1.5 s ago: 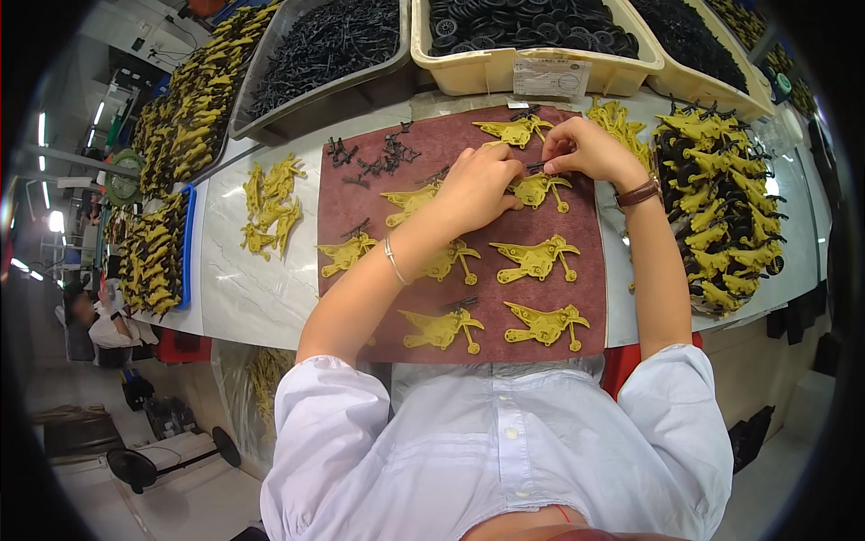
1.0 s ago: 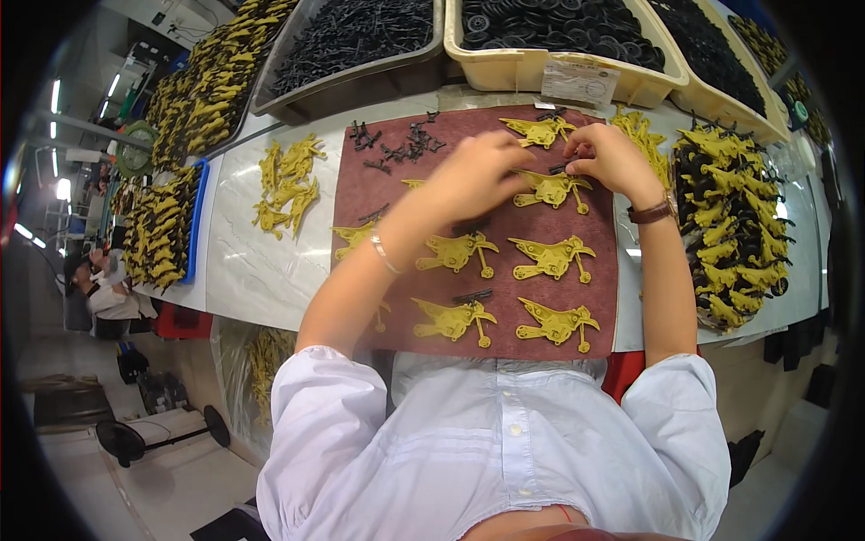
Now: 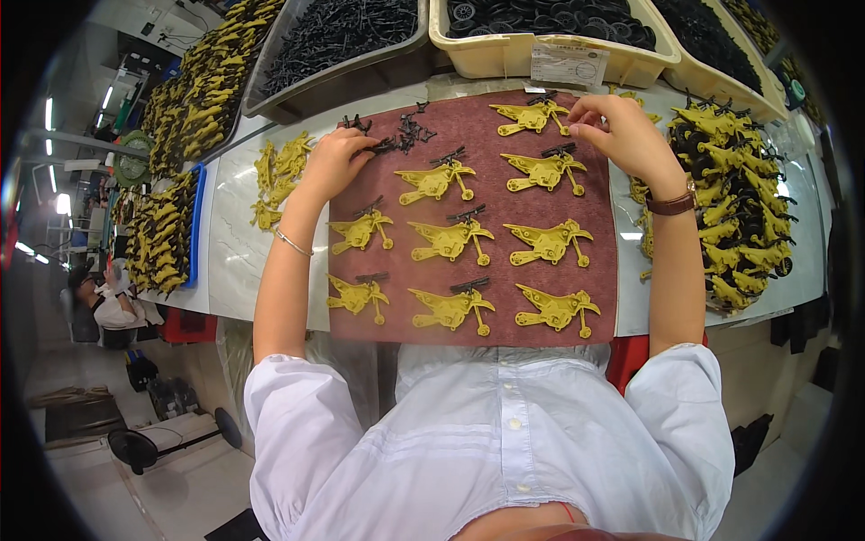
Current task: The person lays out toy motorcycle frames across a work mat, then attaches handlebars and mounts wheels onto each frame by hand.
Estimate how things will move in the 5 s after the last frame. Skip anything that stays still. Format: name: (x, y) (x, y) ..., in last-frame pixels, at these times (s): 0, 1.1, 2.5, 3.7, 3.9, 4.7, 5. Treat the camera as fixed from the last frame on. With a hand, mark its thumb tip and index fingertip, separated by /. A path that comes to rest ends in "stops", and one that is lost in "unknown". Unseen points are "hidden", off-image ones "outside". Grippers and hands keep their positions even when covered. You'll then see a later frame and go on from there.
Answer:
black toy handlebar: (378, 146) (567, 212) stops
handful of black toy wheels: hidden hidden hidden hidden hidden (600, 26) (640, 6)
left hand: (367, 155)/(372, 143) (555, 222)/(559, 208) (542, 326)/(559, 307) (518, 337)/(545, 303) (454, 339)/(459, 307) (383, 315)/(375, 293) (367, 303)/(358, 281)
right hand: (575, 131)/(577, 121) (580, 270)/(577, 255) (589, 288)/(589, 276) (573, 38)/(600, 5) (579, 43)/(598, 14) (591, 8)/(593, 14) outside

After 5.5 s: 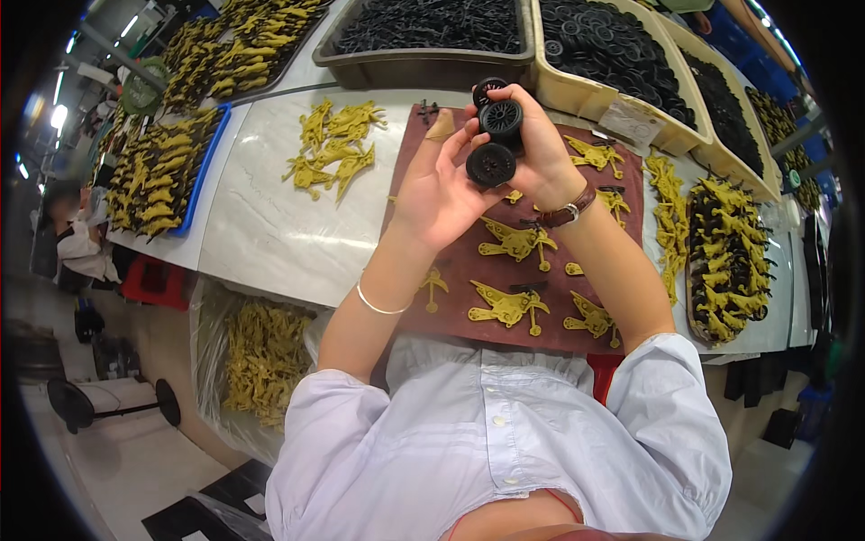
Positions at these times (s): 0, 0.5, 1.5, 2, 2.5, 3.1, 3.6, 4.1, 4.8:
handful of black toy wheels: (496, 130) (472, 156) (523, 197) (496, 215) (476, 213) (478, 267) (496, 295) (475, 315) (499, 314)
black toy wheel: hidden hidden (470, 262) (400, 218) (395, 225) stops
black toy wheel: hidden hidden (503, 179) (468, 228) (456, 228) stops
black toy wheel: hidden hidden hidden hidden hidden hidden (457, 287) (436, 307) (433, 304)
left hand: (443, 125)/(478, 121) (440, 143)/(469, 134) (466, 268)/(458, 242) (400, 217)/(393, 214) (390, 221)/(382, 217) (450, 253)/(449, 239) (362, 280)/(358, 268) (366, 280)/(361, 269) (425, 317)/(422, 308)
right hand: (495, 89)/(481, 101) (458, 126)/(454, 113) (502, 176)/(505, 175) (476, 221)/(480, 217) (461, 222)/(472, 215) (445, 231)/(449, 228) (455, 283)/(459, 277) (436, 304)/(440, 295) (468, 286)/(472, 280)

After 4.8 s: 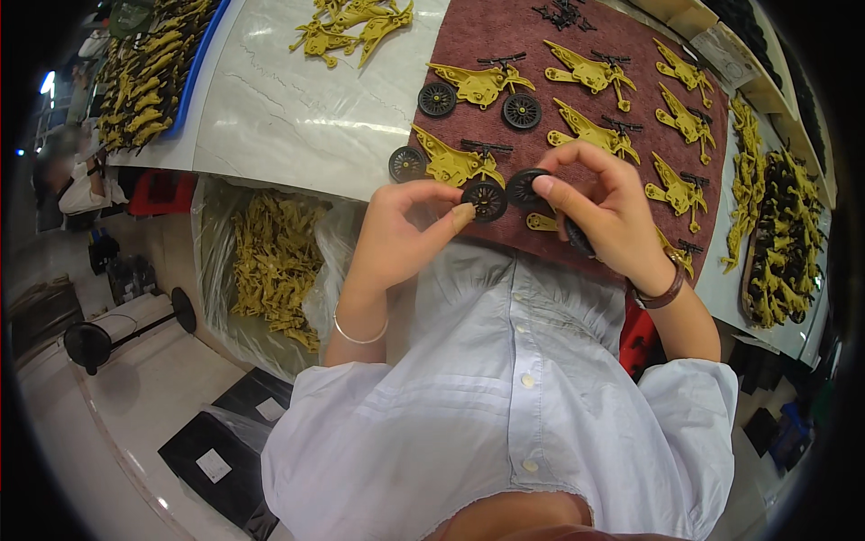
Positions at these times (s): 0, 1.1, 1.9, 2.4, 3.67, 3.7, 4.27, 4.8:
handful of black toy wheels: (574, 230) (621, 239) hidden hidden hidden hidden hidden hidden
black toy wheel: (530, 189) (534, 216) (527, 226) (541, 222) stops
black toy wheel: hidden hidden hidden (495, 229) (545, 140) (546, 142) (557, 155) hidden
left hand: (472, 217)/(468, 205) (536, 244)/(528, 191) (524, 251)/(524, 207) (542, 235)/(533, 178) (546, 131)/(552, 105) (547, 133)/(555, 107) (579, 152)/(595, 125) (571, 156)/(586, 126)
right hand: (540, 185)/(543, 178) (604, 197)/(592, 195) (604, 267)/(607, 239) (596, 265)/(607, 239) (630, 174)/(625, 164) (630, 174)/(625, 164) (625, 168)/(622, 155) (685, 90)/(685, 78)

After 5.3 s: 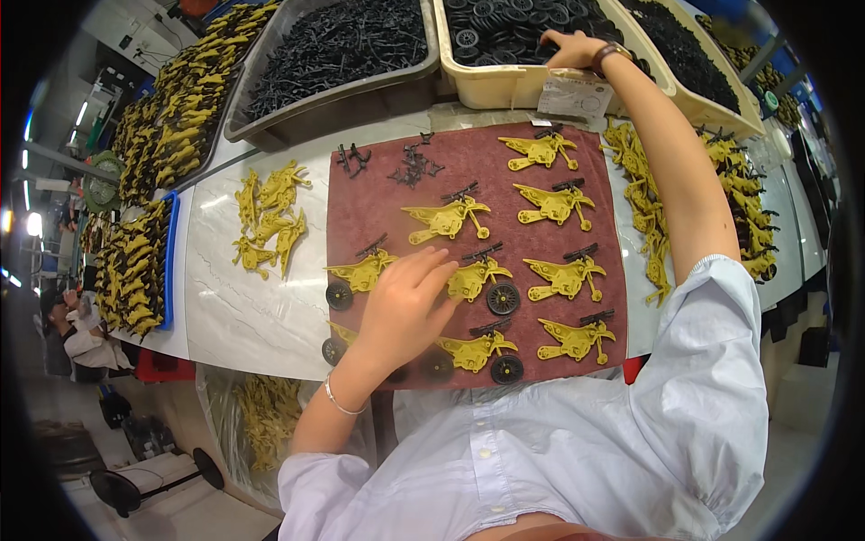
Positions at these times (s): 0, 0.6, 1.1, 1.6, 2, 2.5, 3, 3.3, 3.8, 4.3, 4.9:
handful of black toy wheels: hidden (563, 44) (469, 150) (458, 225) (427, 249) (368, 229) (387, 223) (391, 221) (393, 219) (402, 222) (446, 282)
black toy wheel: hidden hidden hidden hidden hidden (399, 216) (408, 235) (411, 234) (417, 235) (422, 241) (422, 241)
black toy wheel: hidden hidden hidden hidden (507, 206) (517, 198) (519, 205) (520, 205) (489, 222) stops
black toy wheel: hidden hidden hidden (435, 174) (472, 168) (500, 295) stops
left hand: (454, 301)/(453, 266) (443, 299)/(442, 270) (383, 207)/(420, 180) (424, 216)/(446, 202) (410, 221)/(420, 213) (392, 219)/(397, 212) (401, 230)/(401, 217) (403, 228)/(404, 215) (411, 229)/(412, 217) (426, 227)/(418, 216) (456, 293)/(458, 273)
right hand: (547, 72)/(543, 39) (543, 55)/(543, 43) (461, 190)/(455, 141) (447, 235)/(439, 196) (488, 195)/(484, 165) (494, 202)/(498, 192) (522, 214)/(520, 192) (522, 211)/(517, 187) (494, 229)/(482, 206) (503, 246)/(501, 231) (501, 289)/(506, 276)

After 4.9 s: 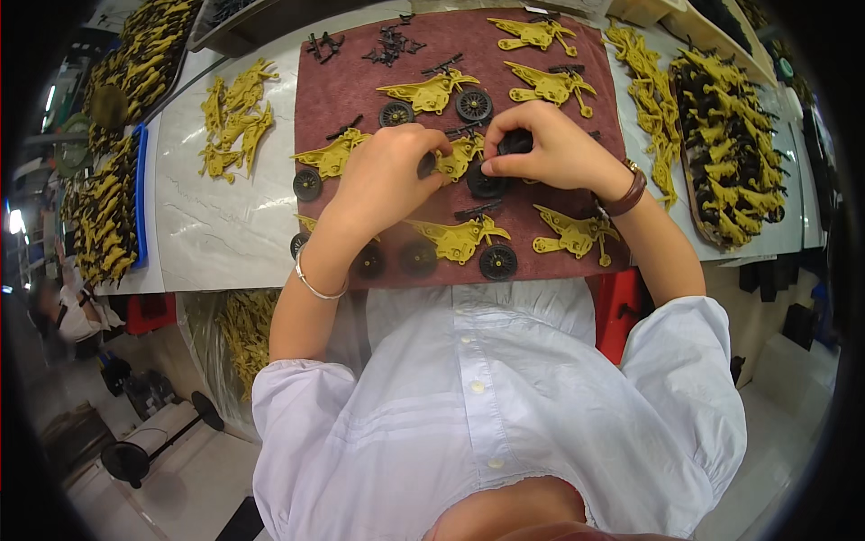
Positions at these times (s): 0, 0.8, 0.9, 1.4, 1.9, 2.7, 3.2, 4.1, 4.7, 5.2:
handful of black toy wheels: (427, 164) (431, 223) (440, 226) (512, 273) hidden hidden (513, 272) (463, 174) (485, 167) (482, 151)
black toy wheel: (488, 179) (542, 248) (543, 249) (544, 240) (544, 240) (540, 250) stops
black toy wheel: hidden hidden hidden (647, 264) (645, 285) (608, 261) stops
black toy wheel: hidden hidden hidden hidden hidden hidden (652, 253) (531, 178) stops
black toy wheel: hidden hidden hidden hidden hidden hidden (660, 262) (555, 179) (635, 168) (602, 189)
left hand: (439, 177)/(441, 153) (412, 188)/(457, 181) (436, 204)/(467, 185) (512, 284)/(522, 264) (523, 269)/(535, 258) (517, 276)/(528, 275) (538, 275)/(536, 253) (502, 189)/(496, 165) (513, 181)/(516, 149) (514, 155)/(512, 140)
right hand: (490, 170)/(495, 157) (550, 241)/(556, 233) (550, 242)/(557, 232) (611, 268)/(620, 250) (648, 279)/(635, 258) (601, 270)/(615, 252) (664, 258)/(659, 220) (526, 193)/(520, 160) (627, 174)/(620, 153) (596, 192)/(599, 173)

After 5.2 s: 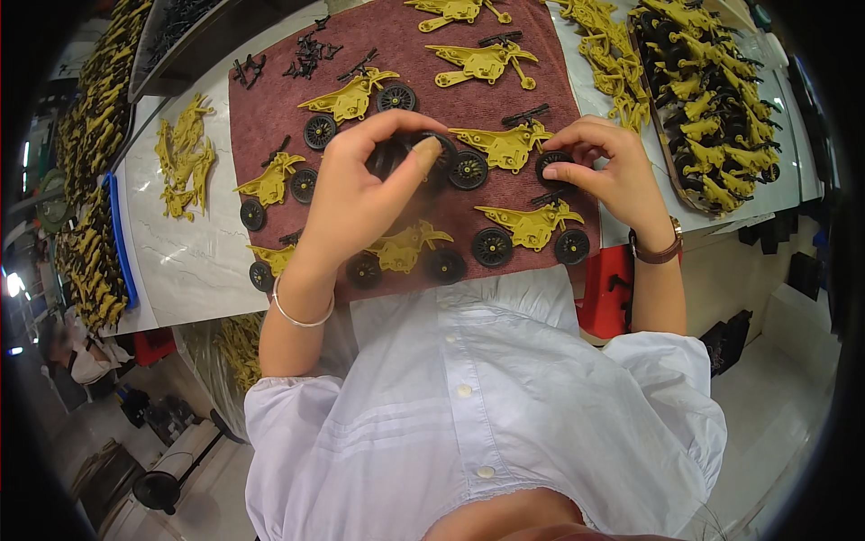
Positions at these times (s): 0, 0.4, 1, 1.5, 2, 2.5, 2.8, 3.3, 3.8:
handful of black toy wheels: (403, 154) (409, 66) (416, 61) (434, 26) (369, 18) (389, 15) (390, 7) hidden hidden
black toy wheel: (432, 154) (444, 73) (445, 80) stops
black toy wheel: hidden hidden hidden (470, 32) (533, 78) (530, 88) stops
left hand: (438, 153)/(438, 134) (431, 68)/(428, 62) (440, 69)/(429, 50) (468, 30)/(476, 6) (411, 22)/(412, 7) (417, 24)/(414, 10) (429, 16)/outside (450, 2)/outside (426, 20)/(429, 2)
right hand: (551, 172)/(553, 150) (555, 168)/(562, 145) (537, 118)/(546, 103) (497, 37)/(491, 16) (539, 68)/(524, 57) (536, 79)/(530, 67) (528, 57)/(531, 42) (508, 2)/outside outside

